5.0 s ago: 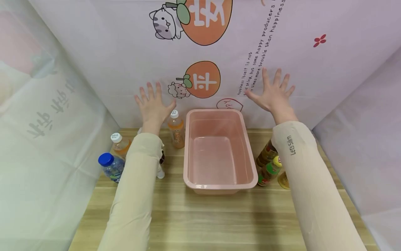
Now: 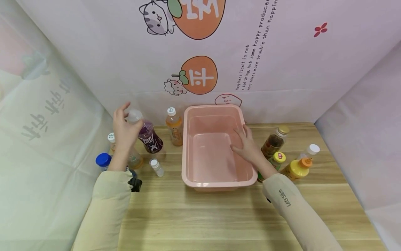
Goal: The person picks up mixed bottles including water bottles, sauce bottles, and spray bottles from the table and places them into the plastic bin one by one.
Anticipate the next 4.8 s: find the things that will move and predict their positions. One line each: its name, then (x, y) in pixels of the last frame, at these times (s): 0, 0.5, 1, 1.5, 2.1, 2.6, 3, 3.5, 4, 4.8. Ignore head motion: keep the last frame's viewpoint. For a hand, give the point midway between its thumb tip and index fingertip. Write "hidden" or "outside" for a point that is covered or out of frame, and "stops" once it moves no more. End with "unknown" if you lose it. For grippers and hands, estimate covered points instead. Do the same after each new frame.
purple drink bottle: (147, 135) (148, 123) (170, 114) (195, 113) (208, 118) (204, 126) (200, 128) stops
left hand: (139, 112) (142, 94) (167, 81) (200, 80) (215, 93) (211, 104) (206, 108) (202, 109) (202, 108) (200, 107)

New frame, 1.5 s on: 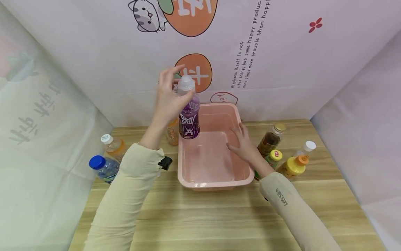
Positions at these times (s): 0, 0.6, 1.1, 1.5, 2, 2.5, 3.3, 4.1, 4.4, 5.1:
purple drink bottle: (189, 113) (203, 117) (199, 126) (195, 127) stops
left hand: (194, 78) (210, 92) (206, 103) (201, 107) (197, 109) (197, 107) (195, 106) (193, 104) (191, 104) (181, 102)

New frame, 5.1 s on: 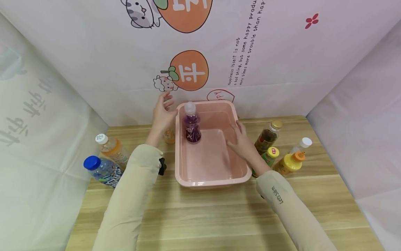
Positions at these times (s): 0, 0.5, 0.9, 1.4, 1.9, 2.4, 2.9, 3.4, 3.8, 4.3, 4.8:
orange drink bottle with white cap: (169, 132) (169, 132) (169, 132) (169, 132) (169, 132) (172, 123) (170, 127) (168, 128) (165, 125) (160, 119) hidden
left hand: (177, 101) (167, 103) (163, 104) (162, 105) (164, 105) (165, 106) (163, 108) (160, 108) (155, 101) (152, 89) (157, 78)

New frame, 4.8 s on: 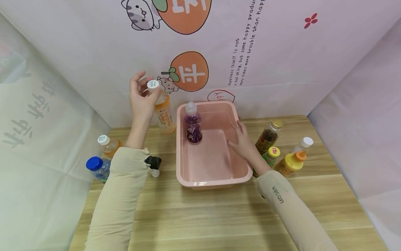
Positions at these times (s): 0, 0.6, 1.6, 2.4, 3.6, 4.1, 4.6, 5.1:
orange drink bottle with white cap: (162, 109) (175, 106) (203, 124) (210, 125) stops
left hand: (157, 79) (171, 73) (210, 94) (220, 100) (214, 102) stops

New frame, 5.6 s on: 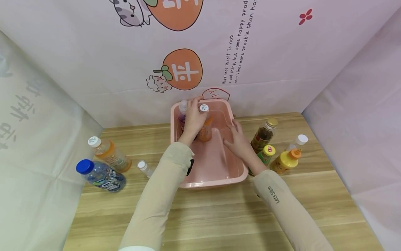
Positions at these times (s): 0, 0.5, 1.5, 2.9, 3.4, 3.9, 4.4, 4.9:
left hand: (208, 104) (208, 104) (210, 107) (193, 126) (171, 130) (139, 135) (112, 139) (96, 150)

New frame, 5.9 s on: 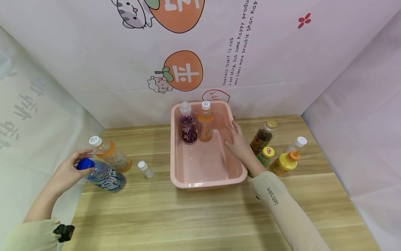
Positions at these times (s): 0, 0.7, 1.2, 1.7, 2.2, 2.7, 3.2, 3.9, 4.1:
blue drink bottle with blue cap: (103, 176) (105, 176) (108, 174) (112, 168) (121, 156) (140, 140) (166, 126) (187, 124) (188, 125)
left hand: (97, 158) (96, 159) (98, 154) (97, 145) (103, 131) (126, 110) (156, 94) (188, 93) (191, 97)

